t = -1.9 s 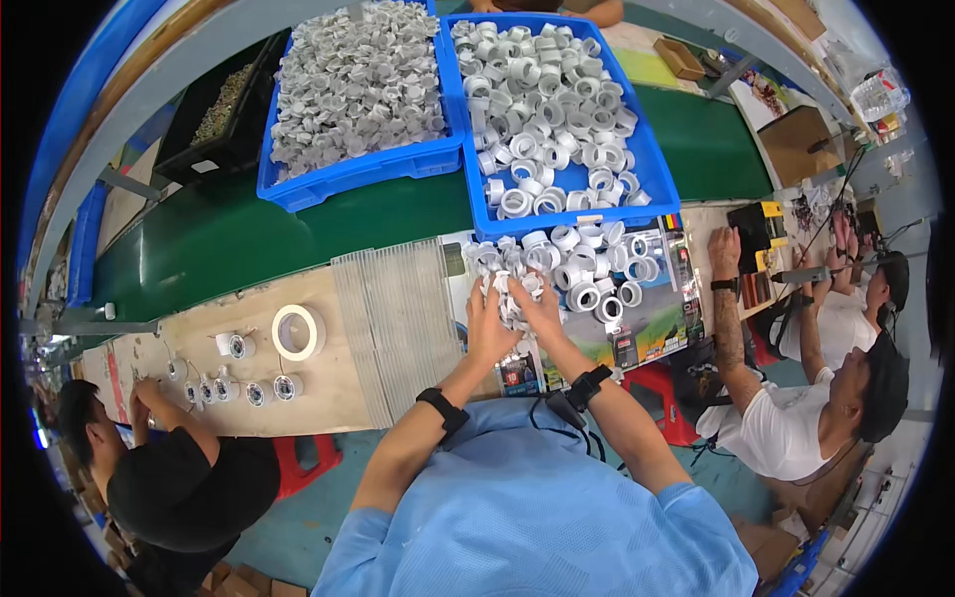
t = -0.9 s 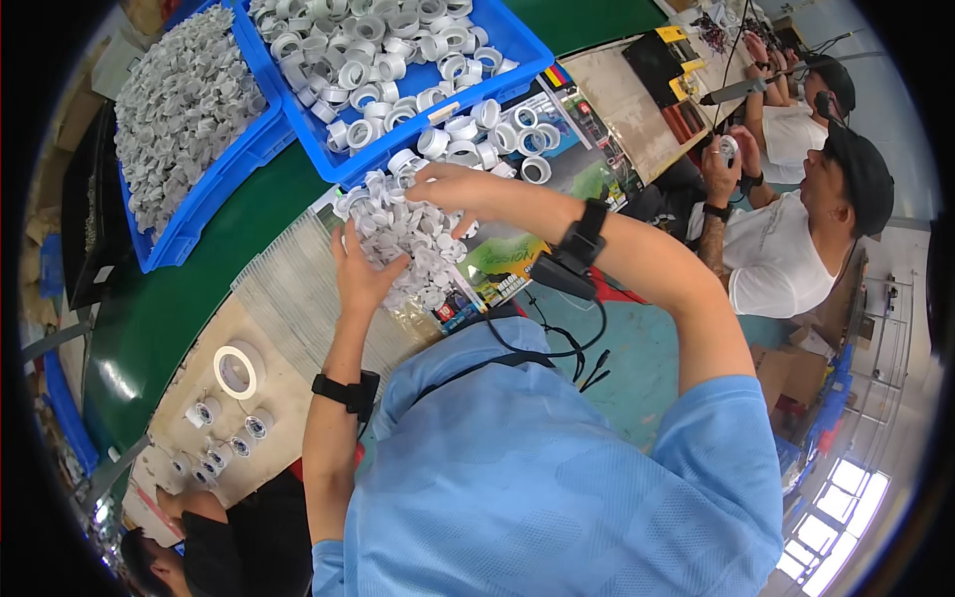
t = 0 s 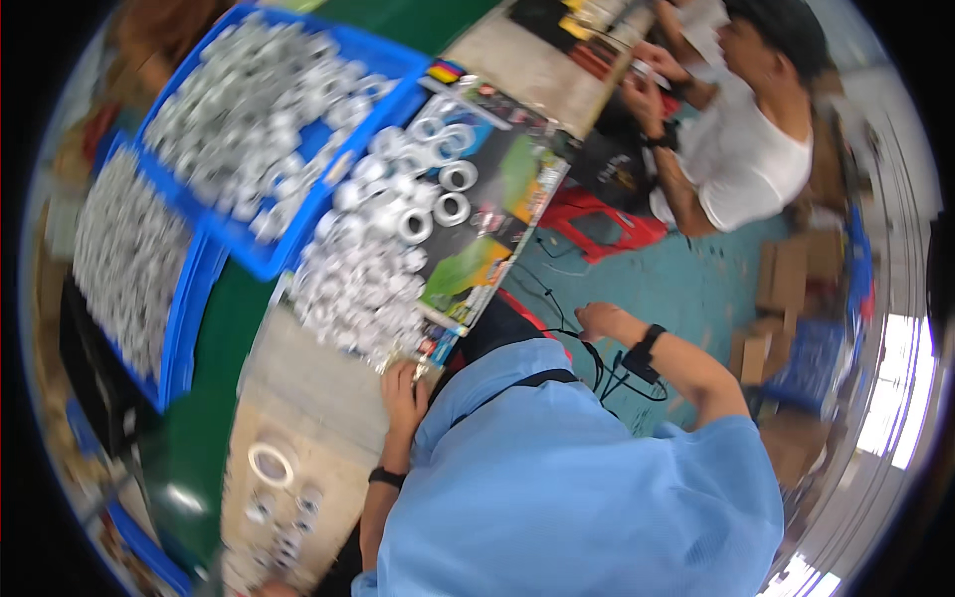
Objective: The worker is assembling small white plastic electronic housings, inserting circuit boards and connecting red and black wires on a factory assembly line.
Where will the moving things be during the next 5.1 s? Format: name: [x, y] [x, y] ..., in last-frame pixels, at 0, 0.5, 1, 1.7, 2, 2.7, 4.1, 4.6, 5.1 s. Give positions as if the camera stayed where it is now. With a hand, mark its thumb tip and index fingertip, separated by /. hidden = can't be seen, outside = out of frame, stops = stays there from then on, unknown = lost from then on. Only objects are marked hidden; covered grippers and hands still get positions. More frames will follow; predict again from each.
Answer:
red plastic stool: [522, 313] [528, 342] [530, 338] [543, 335] [461, 310] [542, 330] [506, 336] stops
left hand: [421, 381]/[415, 366] [398, 384]/[392, 366] [426, 395]/[415, 366] [422, 386]/[417, 361] [422, 388]/[419, 363] [428, 384]/[424, 361] [402, 415]/[393, 389] [411, 346]/[398, 328] [389, 336]/[370, 321]
right hand: [579, 338]/[580, 320] [537, 391]/[541, 368] [585, 444]/[569, 443] [551, 367]/[553, 362] [557, 377]/[558, 372] [555, 365]/[556, 361] [535, 302]/[537, 305] [521, 280]/[522, 272] [511, 288]/[513, 283]

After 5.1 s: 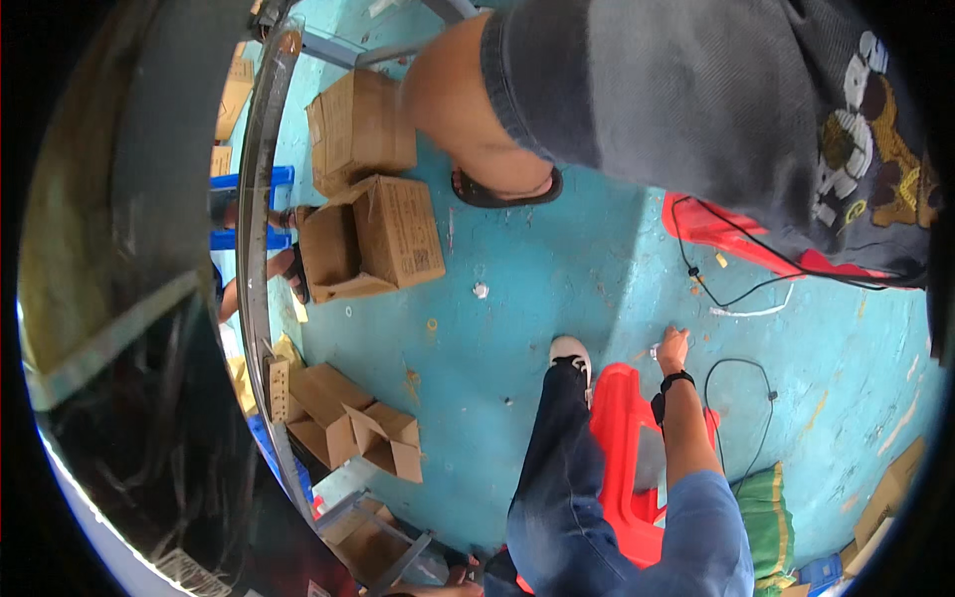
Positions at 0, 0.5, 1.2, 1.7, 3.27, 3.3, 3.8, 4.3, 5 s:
small white plastic piece: [654, 352] [654, 352] [654, 352] [654, 352] [634, 349] [632, 348] [627, 400] [590, 562] hidden
small white plastic piece: [480, 291] [480, 291] [480, 291] [480, 291] [623, 353] [621, 354] [618, 396] [599, 522] hidden
left hand: [384, 558]/[341, 555] outside outside outside [355, 542]/[333, 511] [353, 540]/[332, 508] [329, 546]/[313, 515] outside outside
right hand: [662, 344]/[666, 332] [669, 443]/[673, 446] [666, 537]/[670, 538] [666, 536]/[674, 534] [620, 358]/[633, 351] [621, 357]/[633, 350] [629, 370]/[638, 363] [569, 569]/[568, 545] outside

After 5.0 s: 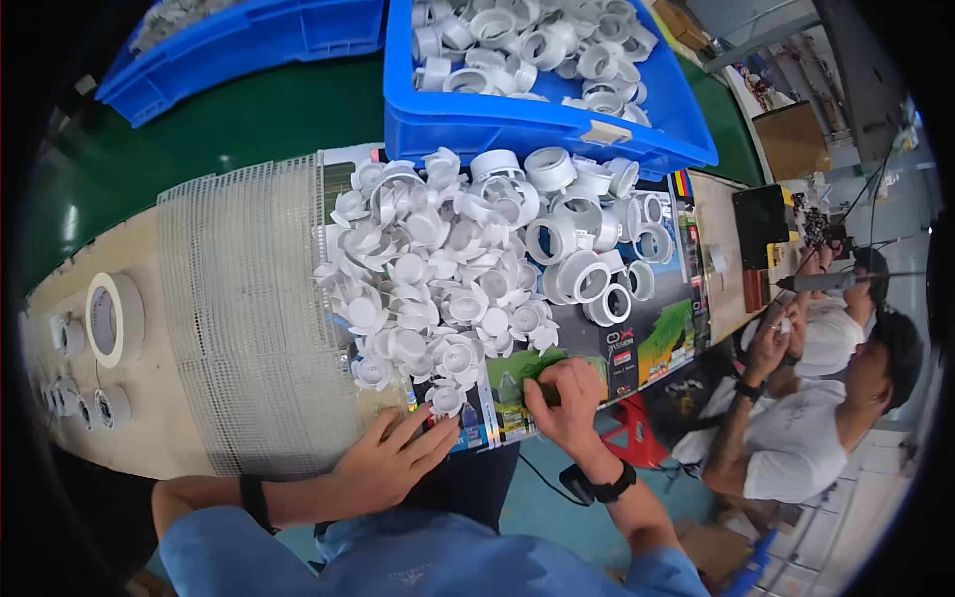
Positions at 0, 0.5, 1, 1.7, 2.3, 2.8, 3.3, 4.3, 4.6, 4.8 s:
white housing with circuit board and wires: [719, 261] [719, 261] [722, 257] [545, 417] [374, 477] [395, 510] [388, 487] stops
small white plastic cap: hidden hidden hidden [425, 388] [347, 466] [367, 476] [385, 485] [402, 445] stops
white plastic ring cover: hidden hidden hidden hidden hidden hidden [617, 315] [467, 417] [451, 451] [452, 462]
left hand: [420, 465]/[449, 435] [426, 452]/[451, 428] [434, 439]/[438, 410] [434, 380]/[410, 389] [320, 427]/[356, 402] [365, 450]/[396, 416] [374, 459]/[395, 436] [344, 431]/[382, 407] [362, 435]/[394, 424] [361, 437]/[390, 427]
right hand: [529, 383]/[545, 382] [533, 387]/[547, 388] [716, 248]/[724, 253] [527, 444]/[543, 387] [390, 498]/[364, 443] [413, 515]/[380, 478] [606, 315]/[650, 275] [495, 425]/[463, 367] [469, 462]/[437, 402] [463, 472]/[448, 412]

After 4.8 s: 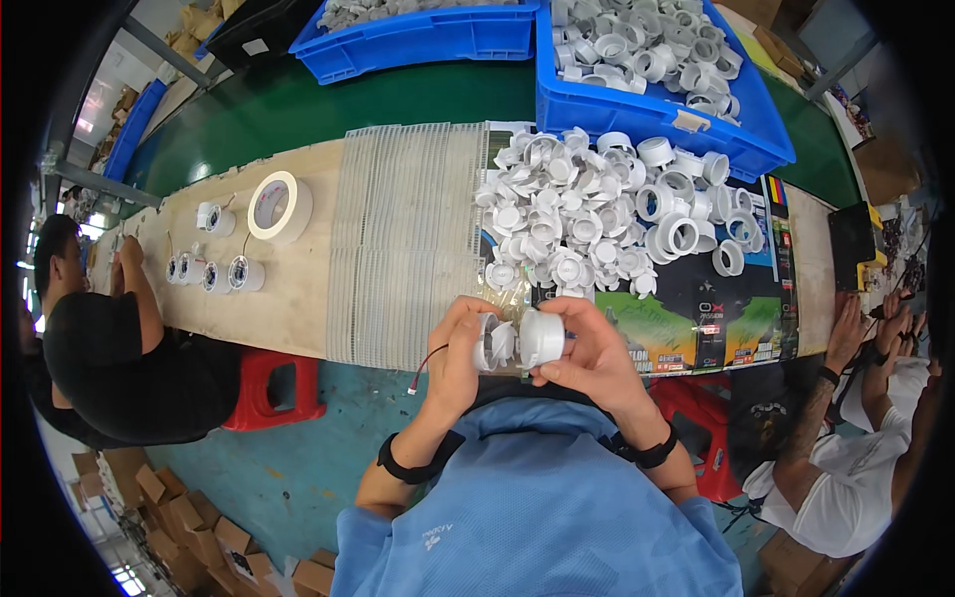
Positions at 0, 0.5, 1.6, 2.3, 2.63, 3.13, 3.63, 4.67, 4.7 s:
white housing with circuit board and wires: [483, 342] [499, 365] [495, 340] [487, 355] [484, 290] [411, 96] [390, 73] stops
white plastic ring cover: [542, 337] [524, 360] [498, 325] [490, 331] [490, 275] [416, 86] [390, 65] stops
white housing with circuit board and wires: hidden hidden [791, 259] [791, 259] [791, 259] [784, 259] [778, 257] [531, 353] [533, 355]
left hand: [472, 314]/[496, 321] [491, 348]/[500, 328] [432, 312]/[456, 288] [403, 291]/[451, 303] [443, 293]/[435, 268] [411, 109]/[377, 99] [494, 233]/[510, 202] [499, 318]/[532, 292] [501, 318]/[533, 291]
right hand: [548, 358]/[548, 305] [526, 355]/[523, 353] [488, 366]/[516, 309] [473, 382]/[502, 318] [558, 351]/[587, 298] [777, 266]/[797, 239] [770, 265]/[793, 238] [521, 389]/[539, 311] [523, 390]/[540, 312]

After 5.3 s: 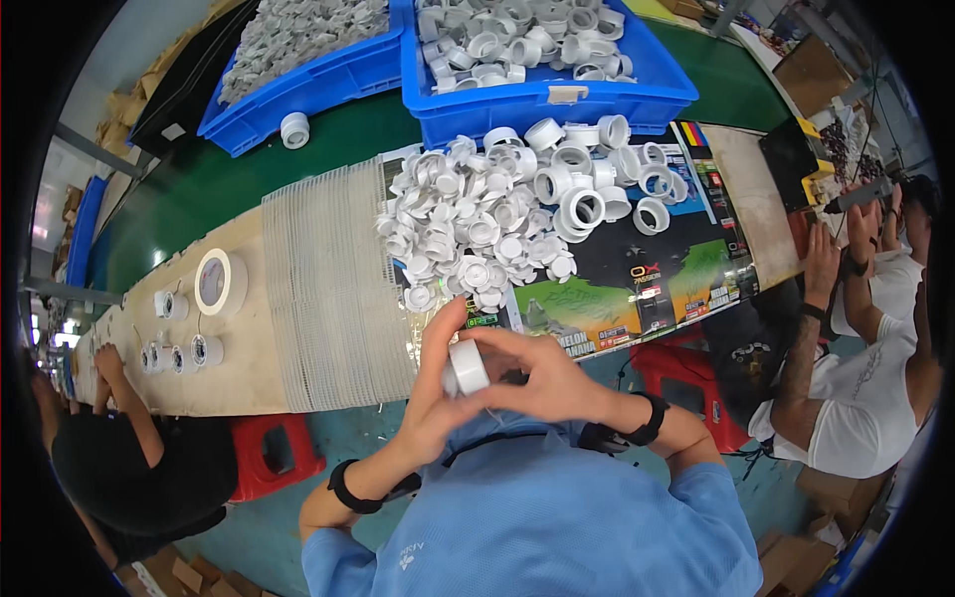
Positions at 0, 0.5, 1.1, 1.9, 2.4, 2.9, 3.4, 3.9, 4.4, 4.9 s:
white housing with circuit board and wires: [469, 366] [443, 381] [436, 374] [409, 387] [405, 400] [404, 424] [399, 388] [400, 388] [350, 160] [317, 130]
small white plastic cap: [449, 376] [480, 356] [463, 370] [433, 380] hidden hidden hidden hidden hidden hidden
white plastic ring cover: hidden [599, 217] [563, 272] [445, 375] [438, 389] [431, 416] [396, 363] [399, 368] [347, 153] [311, 123]
left hand: [481, 390]/[462, 308] [486, 375]/[464, 354] [433, 351]/[465, 337] [391, 363]/[424, 352] [398, 384]/[421, 362] [398, 414]/[421, 380] [378, 359]/[420, 345] [347, 352]/[390, 345] [348, 168]/[351, 177] [429, 301]/[404, 288]
right hand: [479, 405]/[465, 340] [610, 234]/[614, 189] [569, 297]/[582, 234] [464, 403]/[446, 351] [456, 421]/[443, 360] [457, 443]/[437, 382] [426, 391]/[414, 344] [426, 393]/[420, 348] [531, 330]/[542, 278] [698, 234]/[717, 206]

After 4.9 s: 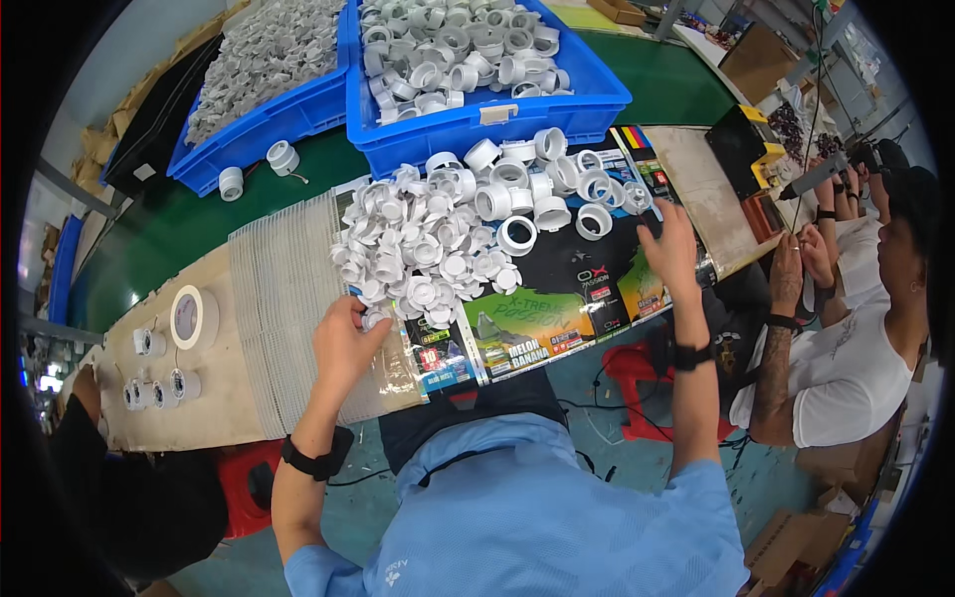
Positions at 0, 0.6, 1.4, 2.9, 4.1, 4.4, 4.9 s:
white housing with circuit board and wires: [636, 199] [575, 285] [407, 386] [406, 388] [378, 385] [377, 408] [377, 389]
small white plastic cap: [372, 315] [377, 371] [389, 393] [421, 386] hidden hidden hidden
white plastic ring cover: hidden hidden hidden [437, 378] [381, 363] [381, 394] [383, 366]
left hand: [385, 323]/[361, 313] [370, 351]/[378, 362] [371, 357]/[402, 331] [403, 369]/[410, 359] [338, 364]/[370, 348] [320, 390]/[373, 378] [337, 353]/[376, 347]
right hand: [642, 230]/[659, 200] [573, 301]/[578, 258] [423, 414]/[402, 355] [442, 393]/[435, 366] [395, 402]/[387, 348] [399, 423]/[390, 370] [390, 411]/[389, 343]

